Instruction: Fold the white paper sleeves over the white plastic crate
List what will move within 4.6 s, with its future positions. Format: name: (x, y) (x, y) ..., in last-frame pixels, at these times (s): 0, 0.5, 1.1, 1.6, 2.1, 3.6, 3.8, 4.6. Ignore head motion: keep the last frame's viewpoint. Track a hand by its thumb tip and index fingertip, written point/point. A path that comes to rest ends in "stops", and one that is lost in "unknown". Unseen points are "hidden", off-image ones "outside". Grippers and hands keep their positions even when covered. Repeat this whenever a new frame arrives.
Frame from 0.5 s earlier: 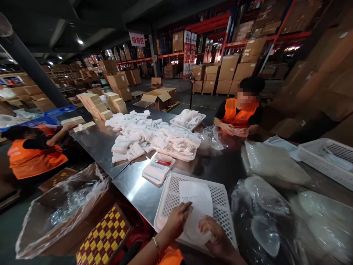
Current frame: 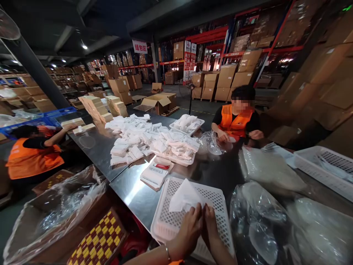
white printed paper sleeve: (186, 199) (180, 195) (180, 195) (198, 202) (197, 199) (195, 208) stops
left hand: (194, 221)/(204, 209) (201, 207)/(199, 203) (202, 200)/(202, 201) (187, 220)/(185, 208) (186, 209)/(182, 212) (175, 215)/(180, 217) (180, 206)/(183, 209) (183, 212)/(192, 212)
right hand: (200, 210)/(195, 209) (202, 218)/(194, 211) (201, 220)/(191, 214) unknown

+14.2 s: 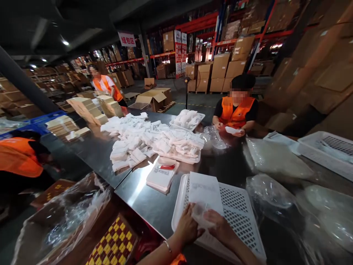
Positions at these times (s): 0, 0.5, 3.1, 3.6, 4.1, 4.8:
white printed paper sleeve: (205, 194) (200, 192) (216, 199) (215, 199) (212, 205) (211, 205)
left hand: (204, 231)/(204, 213) (194, 210)/(198, 208) unknown
right hand: (208, 225)/(199, 218) (208, 231)/(202, 218) (209, 220)/(201, 216) (205, 216)/(201, 217) unknown

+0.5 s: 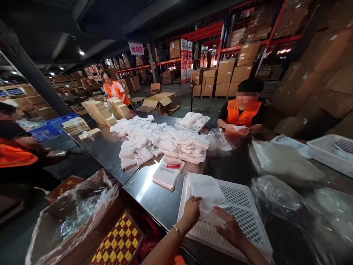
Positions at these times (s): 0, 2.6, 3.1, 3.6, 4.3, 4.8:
white printed paper sleeve: (205, 190) (221, 196) (220, 196) (217, 202) stops
right hand: (213, 225)/(207, 214) (215, 215)/(207, 211) (210, 211)/(206, 213) unknown

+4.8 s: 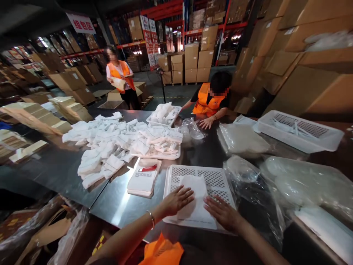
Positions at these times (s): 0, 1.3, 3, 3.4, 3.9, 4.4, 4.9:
white printed paper sleeve: (194, 199) (196, 189) hidden hidden hidden hidden hidden
left hand: (185, 204)/(196, 198) (179, 186)/(180, 189) (161, 188)/(160, 177) (152, 187)/(153, 178) (153, 187)/(154, 178) (152, 188)/(151, 178) (140, 180)/(143, 172)
right hand: (215, 211)/(203, 207) (208, 188)/(211, 195) (183, 190)/(186, 178) (172, 194)/(178, 184) (173, 160)/(171, 160) (170, 170)/(171, 166) (181, 204)/(178, 191)

